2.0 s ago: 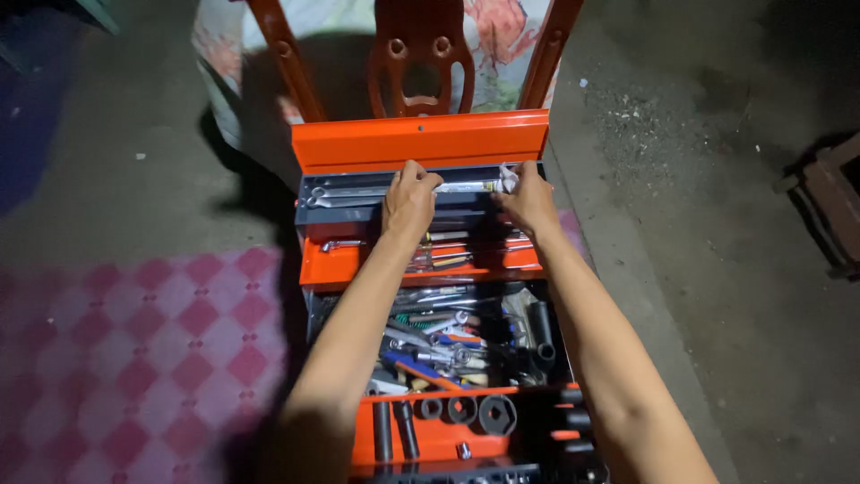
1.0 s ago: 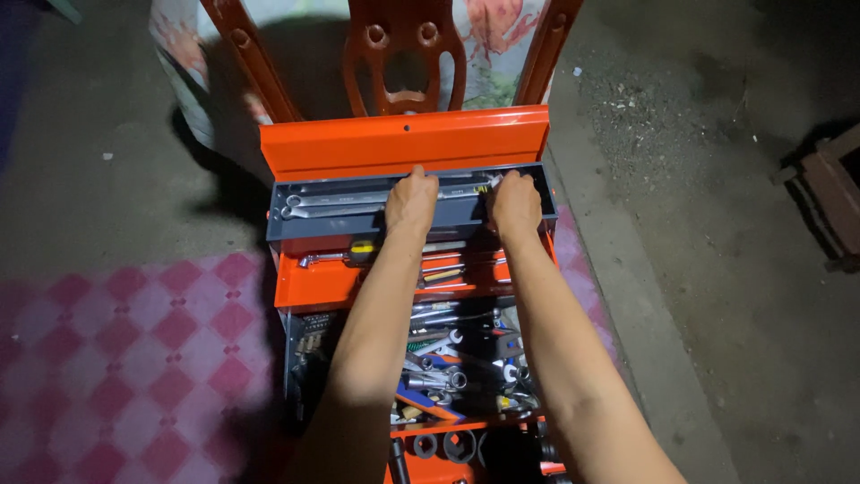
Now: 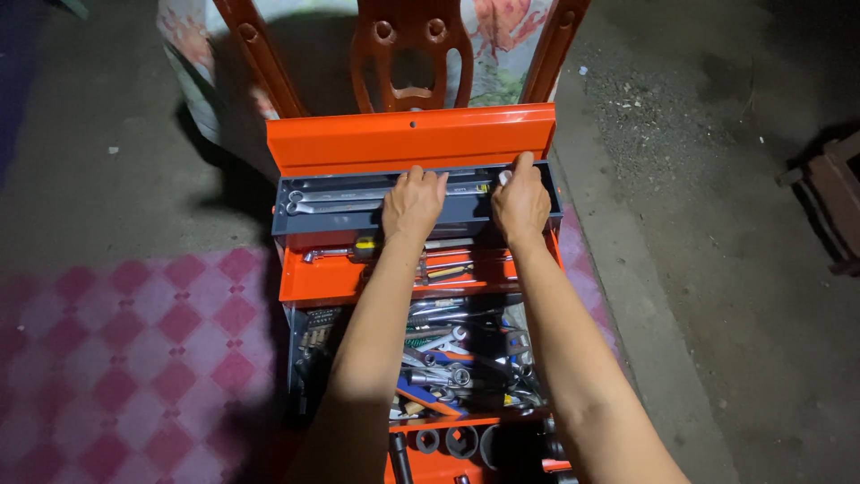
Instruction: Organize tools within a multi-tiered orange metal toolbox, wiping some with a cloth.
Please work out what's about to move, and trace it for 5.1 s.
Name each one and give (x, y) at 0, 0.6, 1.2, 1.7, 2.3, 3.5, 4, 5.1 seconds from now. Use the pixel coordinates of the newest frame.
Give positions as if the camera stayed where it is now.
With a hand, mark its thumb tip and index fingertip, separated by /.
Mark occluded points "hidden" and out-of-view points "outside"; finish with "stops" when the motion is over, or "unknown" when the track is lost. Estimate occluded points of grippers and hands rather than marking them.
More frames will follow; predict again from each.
white cloth: (505, 177) (525, 176) (427, 330) (409, 368) (371, 375) hidden hidden (425, 273)
left hand: (446, 178)/(429, 187) (435, 186)/(425, 182) (394, 361)/(388, 335) (348, 376)/(342, 373) (348, 368)/(342, 337) (342, 319)/(343, 316) (357, 310)/(359, 295) (403, 299)/(366, 240)
right hand: (505, 178)/(519, 167) (519, 177)/(526, 159) (442, 309)/(453, 285) (455, 380)/(444, 358) (357, 418)/(356, 372) (388, 316)/(385, 297) (390, 304)/(390, 294) (404, 274)/(420, 264)

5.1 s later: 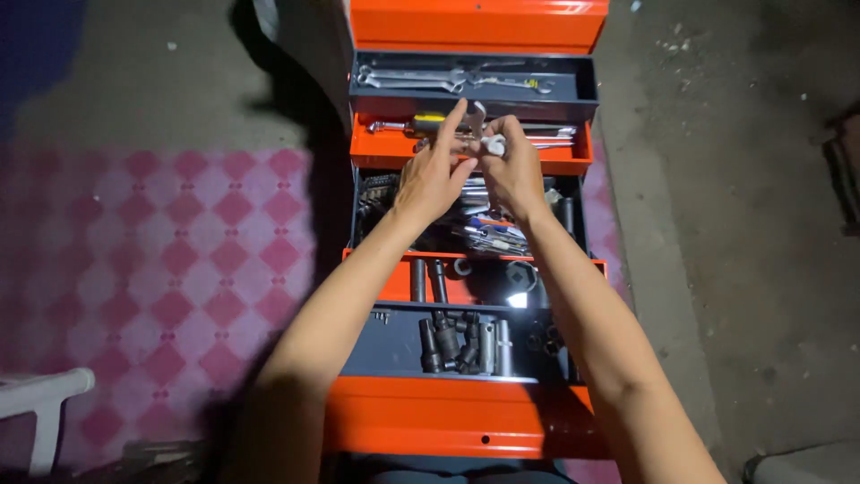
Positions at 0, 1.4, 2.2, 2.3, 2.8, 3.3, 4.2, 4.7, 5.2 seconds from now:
white cloth: (493, 145) (492, 155) (509, 179) (514, 193) (545, 209) (596, 186) (609, 186) (618, 203) (589, 192)
large silver combination wrench: (476, 128) (470, 237) (479, 238) (465, 222) (473, 219) (485, 230) (496, 227) (494, 221) (471, 201)
left hand: (473, 163)/(457, 100) (477, 229)/(476, 197) (483, 227)/(481, 205) (470, 215)/(465, 193) (457, 195)/(452, 183) (450, 229)/(444, 210) (439, 230)/(462, 254) (411, 213)/(435, 210) (400, 199)/(400, 180)
right hand: (475, 146)/(490, 138) (494, 156)/(491, 138) (513, 185)/(492, 181) (528, 189)/(510, 186) (515, 233)/(509, 235) (561, 197)/(551, 197) (567, 191)/(562, 175) (583, 198)/(571, 190) (554, 197)/(556, 186)

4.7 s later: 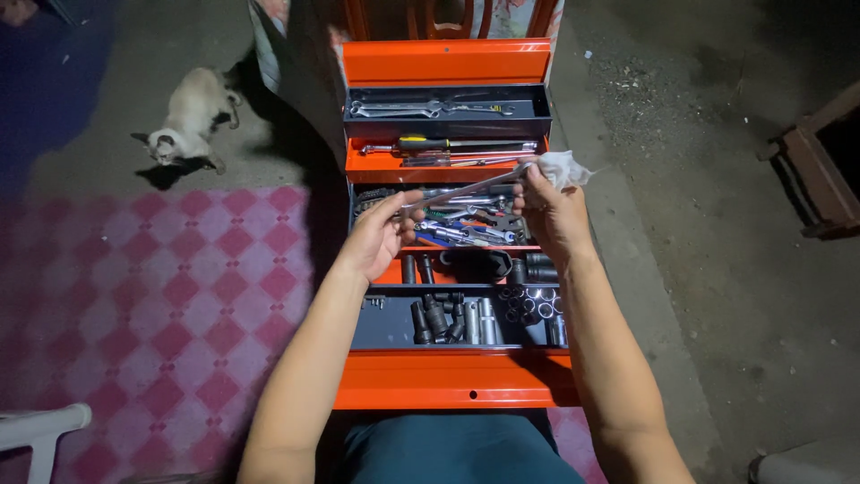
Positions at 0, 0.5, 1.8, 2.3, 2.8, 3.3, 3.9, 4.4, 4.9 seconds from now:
white cloth: (562, 169) (542, 168) (446, 102) (441, 110) (440, 108) (456, 99) (452, 106) (450, 109) (458, 104)
large silver combination wrench: (464, 190) (445, 181) (402, 111) (399, 119) (399, 119) (399, 118) (389, 123) (395, 138) (415, 60)
left hand: (397, 195)/(417, 195) (387, 189)/(387, 176) (364, 118)/(361, 105) (359, 122)/(352, 99) (365, 120)/(360, 114) (394, 130)/(388, 115) (431, 122)/(426, 118) (431, 120)/(430, 123) (428, 61)/(425, 54)
right hand: (533, 166)/(525, 165) (514, 175)/(515, 167) (442, 109)/(452, 109) (439, 123)/(453, 121) (436, 120)/(452, 120) (464, 106)/(466, 96) (447, 120)/(459, 110) (437, 119)/(457, 122) (452, 115)/(448, 112)

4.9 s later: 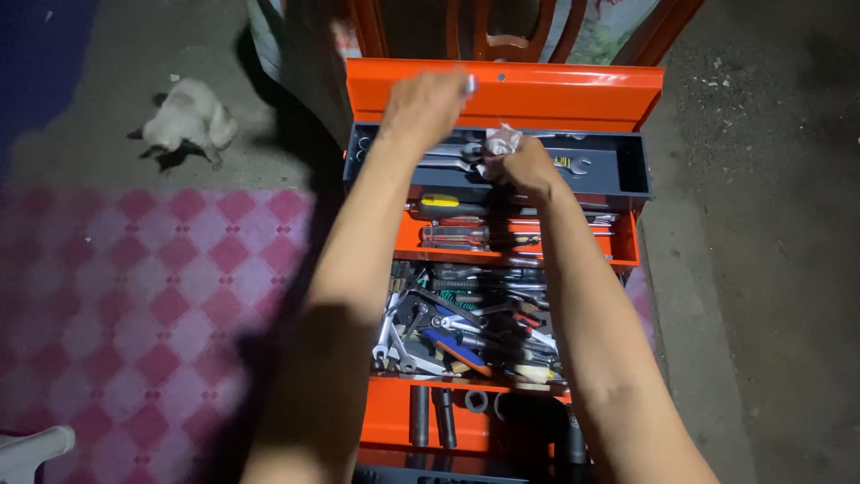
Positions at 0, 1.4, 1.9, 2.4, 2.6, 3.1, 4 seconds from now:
white cloth: (500, 145) (535, 129) (531, 130) (496, 145) (484, 148) (494, 146) (482, 160)
large silver combination wrench: (443, 91) (455, 128) (453, 130) (436, 165) (430, 169) (428, 175) (438, 168)
silver offset ring wrench: (433, 161) (433, 161) (433, 174) (426, 183) (426, 183) hidden hidden
left hand: (464, 95)/(460, 83) (415, 124)/(393, 115) (424, 176)/(428, 167) (401, 164)/(403, 150) (395, 174)/(397, 164) (384, 155)/(387, 152) (413, 175)/(411, 165)
right hand: (491, 159)/(486, 154) (511, 135)/(510, 135) (509, 138)/(509, 133) (483, 158)/(483, 157) (476, 167)/(489, 159) (484, 173)/(493, 158) (477, 183)/(478, 171)

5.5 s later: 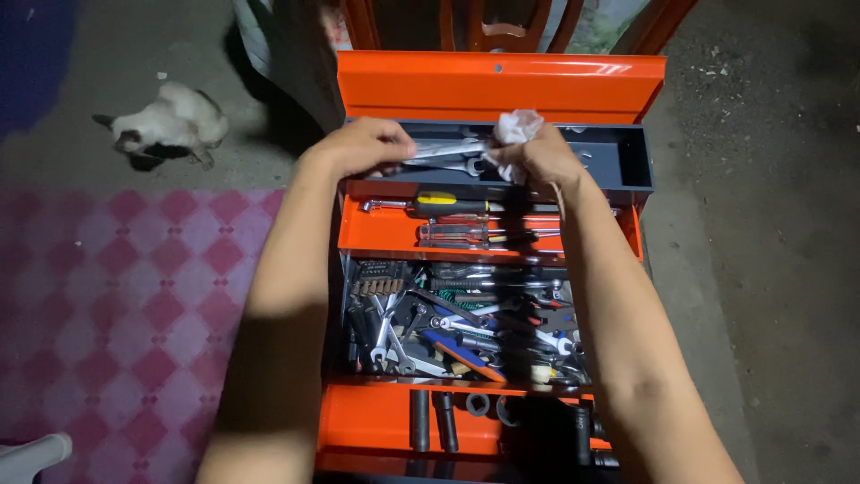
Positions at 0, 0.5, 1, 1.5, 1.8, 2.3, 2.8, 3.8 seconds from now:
white cloth: (516, 132) (484, 150) (478, 155) (484, 152) (511, 123) (576, 216) (560, 341) (566, 341)
large silver combination wrench: (441, 151) (430, 170) (428, 164) (428, 163) (406, 175) stops
left hand: (409, 164)/(408, 154) (383, 173)/(395, 160) (383, 169)/(389, 167) (387, 151)/(386, 150) (388, 148)/(392, 144) (445, 201)/(439, 178) (417, 348)/(414, 319) (408, 323)/(410, 305)
right hand: (496, 155)/(494, 139) (491, 167)/(480, 156) (475, 169)/(485, 159) (476, 165)/(485, 155) (498, 140)/(503, 127) (587, 222)/(598, 184) (544, 339)/(568, 318) (570, 333)/(567, 330)

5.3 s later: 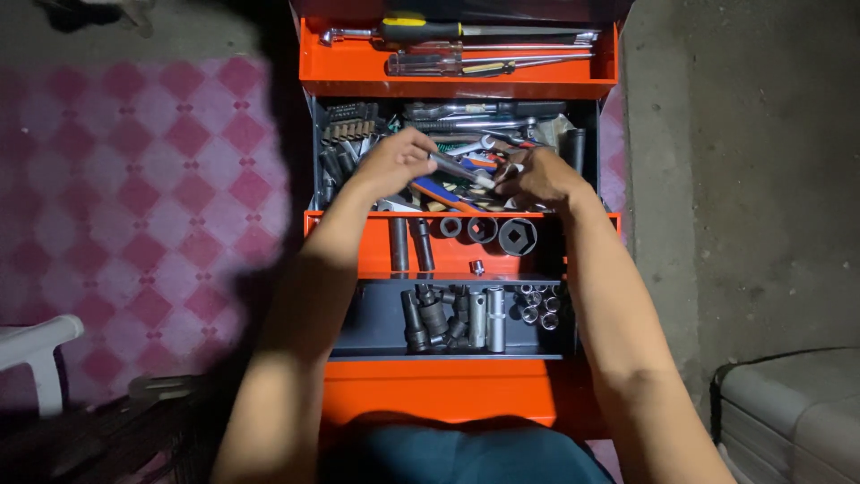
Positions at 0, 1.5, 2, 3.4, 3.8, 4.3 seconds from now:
white cloth: (511, 175) (535, 165) (505, 129) (516, 195) (521, 187) (444, 179)
ratchet handle with socket: (468, 172) (474, 145) (470, 117) (528, 187) (534, 180) (447, 170)
left hand: (434, 169)/(434, 154) (429, 140)/(422, 161) (428, 131)/(441, 168) (509, 227)/(496, 228) (523, 229)/(528, 207) (446, 173)/(448, 165)
right hand: (503, 191)/(497, 182) (527, 104)/(515, 123) (510, 141)/(507, 95) (632, 81)/(569, 123) (643, 77)/(576, 120) (471, 175)/(426, 187)

